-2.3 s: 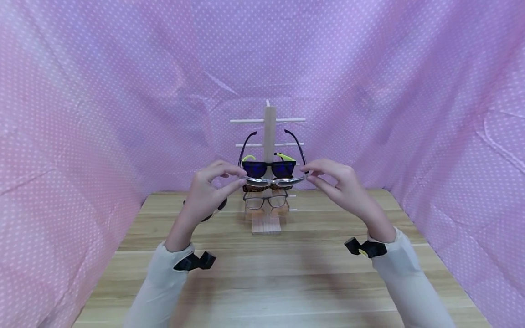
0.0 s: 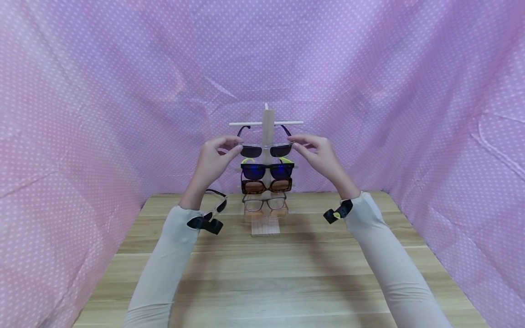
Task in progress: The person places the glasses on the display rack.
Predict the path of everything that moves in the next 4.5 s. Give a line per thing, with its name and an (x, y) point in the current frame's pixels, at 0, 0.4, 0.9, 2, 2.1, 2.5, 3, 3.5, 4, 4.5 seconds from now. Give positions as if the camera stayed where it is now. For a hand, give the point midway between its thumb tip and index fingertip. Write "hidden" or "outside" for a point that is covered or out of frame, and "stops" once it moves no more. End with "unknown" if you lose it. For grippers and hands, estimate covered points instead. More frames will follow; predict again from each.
left hand: (239, 144) (239, 144) (239, 145) (233, 147) (231, 151) (220, 165) (207, 189) (196, 207) (192, 214) (183, 216)
right hand: (290, 141) (289, 142) (289, 143) (295, 145) (298, 146) (311, 159) (306, 192) (268, 217) (241, 224) (230, 216)

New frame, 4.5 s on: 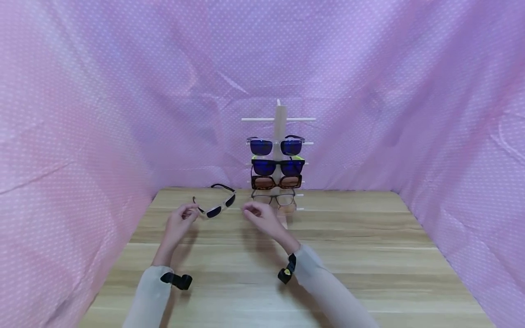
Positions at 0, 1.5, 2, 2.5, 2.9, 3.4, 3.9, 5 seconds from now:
clear-framed sunglasses with blue lenses: (222, 206) (222, 206) (221, 205) (221, 205) (218, 207) (215, 211) (215, 210) (208, 215)
left hand: (193, 210) (197, 211) (200, 215) (201, 215) (198, 216) (194, 219) (190, 216) (187, 219)
right hand: (239, 211) (230, 200) (229, 201) (230, 200) (230, 201) (229, 202) (230, 201) (224, 207)

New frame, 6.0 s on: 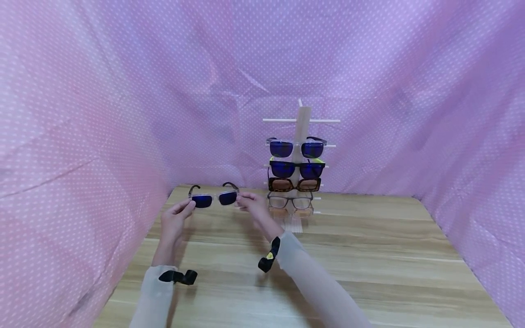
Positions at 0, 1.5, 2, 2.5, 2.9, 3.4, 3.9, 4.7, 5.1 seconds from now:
clear-framed sunglasses with blue lenses: (214, 199) (214, 155) (241, 137) (273, 129) (294, 127) (301, 128) stops
left hand: (190, 200) (179, 158) (204, 139) (236, 129) (257, 127) (267, 127) stops
right hand: (233, 197) (248, 149) (278, 132) (309, 124) (329, 123) stops

